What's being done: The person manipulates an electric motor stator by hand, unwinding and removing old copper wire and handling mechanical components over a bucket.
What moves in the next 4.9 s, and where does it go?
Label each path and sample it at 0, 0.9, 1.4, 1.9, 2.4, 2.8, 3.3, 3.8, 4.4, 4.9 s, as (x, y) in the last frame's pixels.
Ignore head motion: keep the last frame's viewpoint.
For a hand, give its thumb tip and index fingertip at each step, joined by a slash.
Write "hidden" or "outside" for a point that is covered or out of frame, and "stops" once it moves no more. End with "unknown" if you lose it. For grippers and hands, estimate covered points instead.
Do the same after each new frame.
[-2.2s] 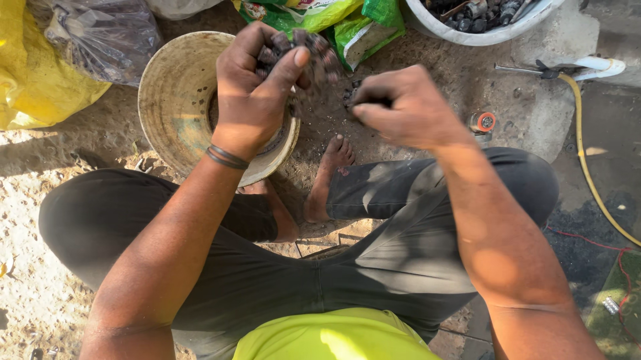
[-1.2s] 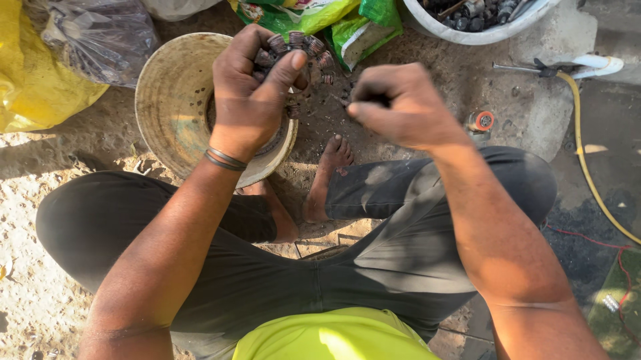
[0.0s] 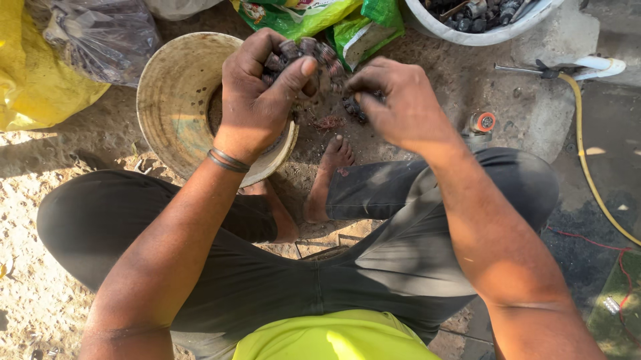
long copper wire strand: hidden hidden hidden hidden hidden (337, 89) (344, 80) (350, 71) (355, 77) (359, 69)
left hand: (310, 61)/(296, 65) (315, 63)/(298, 64) (298, 55)/(295, 63) (308, 58)/(296, 64) (298, 54)/(289, 59) (306, 56)/(288, 58) (309, 61)/(294, 63) stops
right hand: (361, 91)/(347, 79) (376, 77)/(368, 64) (347, 94)/(338, 89) (358, 90)/(360, 83) (342, 95)/(340, 84) (353, 90)/(360, 90) (355, 96)/(348, 73) (358, 77)/(363, 83) (374, 78)/(359, 83) (397, 74)/(383, 88)

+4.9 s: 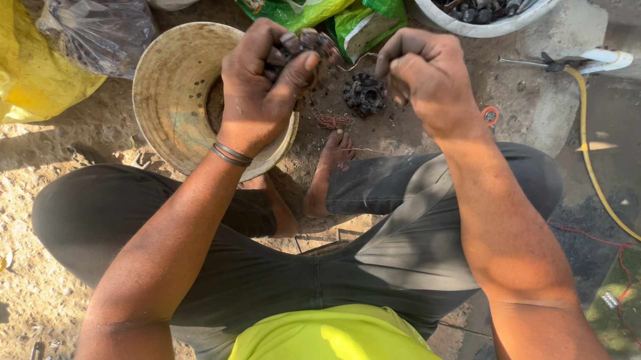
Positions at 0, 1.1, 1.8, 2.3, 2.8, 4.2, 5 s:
tangled copper wire bundle: (333, 120) (333, 120) (341, 118) (347, 116) (410, 61) (293, 79) outside
long copper wire strand: (359, 62) hidden (412, 117) hidden hidden hidden (290, 104)
left hand: (312, 57)/(289, 57) (333, 87)/(328, 87) (334, 117)/(335, 106) (341, 127)/(329, 117) (386, 81)/(368, 55) (279, 86)/(285, 69) (258, 18)/(245, 18)
right hand: (398, 67)/(384, 81) (447, 29)/(435, 69) (447, 36)/(431, 61) unknown

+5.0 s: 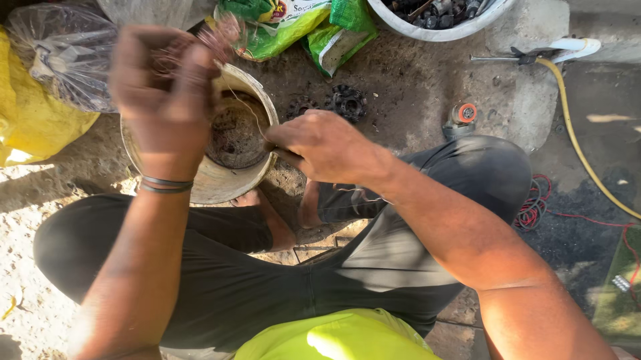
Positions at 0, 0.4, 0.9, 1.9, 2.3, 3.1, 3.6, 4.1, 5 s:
motor stator with copper windings: (301, 108) (301, 108) (301, 108) (301, 108) (302, 114) (344, 78) (401, 29) (406, 26) (533, 30)
tangled copper wire bundle: (200, 50) (247, 72) (270, 81) hidden hidden hidden hidden hidden hidden
long copper wire strand: (262, 130) (270, 116) hidden hidden hidden hidden hidden hidden hidden
left hand: (218, 60)/(207, 60) (257, 90)/(247, 79) (266, 94)/(259, 84) (237, 126)/(222, 113) (252, 123)/(234, 105) (332, 108)/(326, 102) (317, 105)/(314, 94) (325, 116)/(329, 109) (272, 175)/(261, 162)
right hand: (284, 146)/(274, 136) (291, 155)/(278, 137) (294, 136)/(300, 129) (316, 78)/(317, 71) (302, 115)/(309, 87) unknown

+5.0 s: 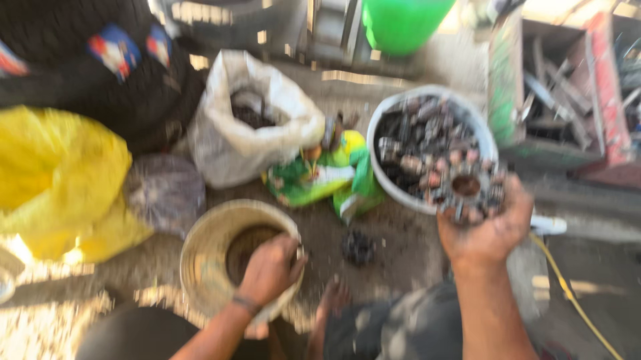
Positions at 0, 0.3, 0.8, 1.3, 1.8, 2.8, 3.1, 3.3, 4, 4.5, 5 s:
motor stator with copper windings: (465, 186) (474, 216) (435, 178) (355, 209) (328, 200) (318, 206) (318, 206) (317, 207) (323, 212) (315, 195) (317, 207)
left hand: (303, 261)/(297, 250) (309, 278)/(305, 267) (328, 256)/(322, 247) (336, 220)/(342, 205) (318, 208)/(327, 200) (320, 233)/(310, 172) (319, 222)/(312, 174) (318, 219)/(314, 177) (318, 220)/(322, 199) (311, 204)/(312, 192) (301, 229)/(313, 176)
right hand: (515, 181)/(484, 162) (526, 206)/(487, 180) (491, 163)/(441, 153) (376, 177)/(351, 190) (344, 199)/(339, 188) (350, 209)/(344, 199) (348, 208)/(348, 194) (348, 208)/(347, 194) (348, 206)/(347, 195) (334, 218)/(335, 208) (343, 213)/(343, 202)

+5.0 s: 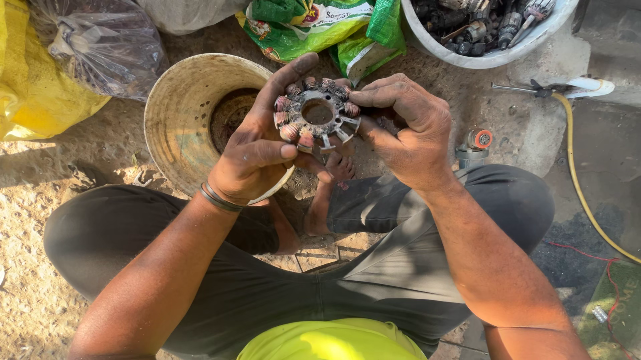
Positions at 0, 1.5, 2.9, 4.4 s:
left hand: (295, 152)/(307, 56) (313, 125)/(312, 77) (324, 129)/(317, 82) (291, 106)/(317, 89)
right hand: (352, 116)/(356, 102) (353, 116)/(357, 94) (347, 112)/(352, 101) (346, 126)/(343, 108)

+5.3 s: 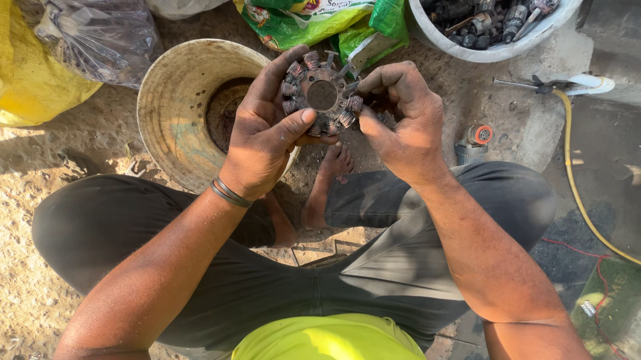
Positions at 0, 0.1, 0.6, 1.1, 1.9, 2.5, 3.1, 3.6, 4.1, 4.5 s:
motor stator with copper windings: (322, 94) (321, 93) (317, 94) (324, 97) (342, 105) (314, 95) (340, 105) (310, 87) (319, 94) (322, 96)
left hand: (311, 112)/(300, 48) (309, 112)/(299, 49) (310, 113)/(307, 66) (324, 131)/(316, 79) (334, 139)/(334, 91) (315, 117)/(306, 73) (332, 131)/(337, 90) (306, 106)/(302, 73) (319, 120)/(303, 97) (317, 116)/(305, 98)
right hand: (360, 109)/(368, 87) (360, 107)/(370, 86) (360, 104)/(363, 86) (356, 97)/(361, 89) (346, 94)/(364, 96) (354, 94)/(357, 88) (339, 91)/(360, 102) (352, 91)/(358, 89) (345, 95)/(354, 91) (346, 103)/(360, 103)

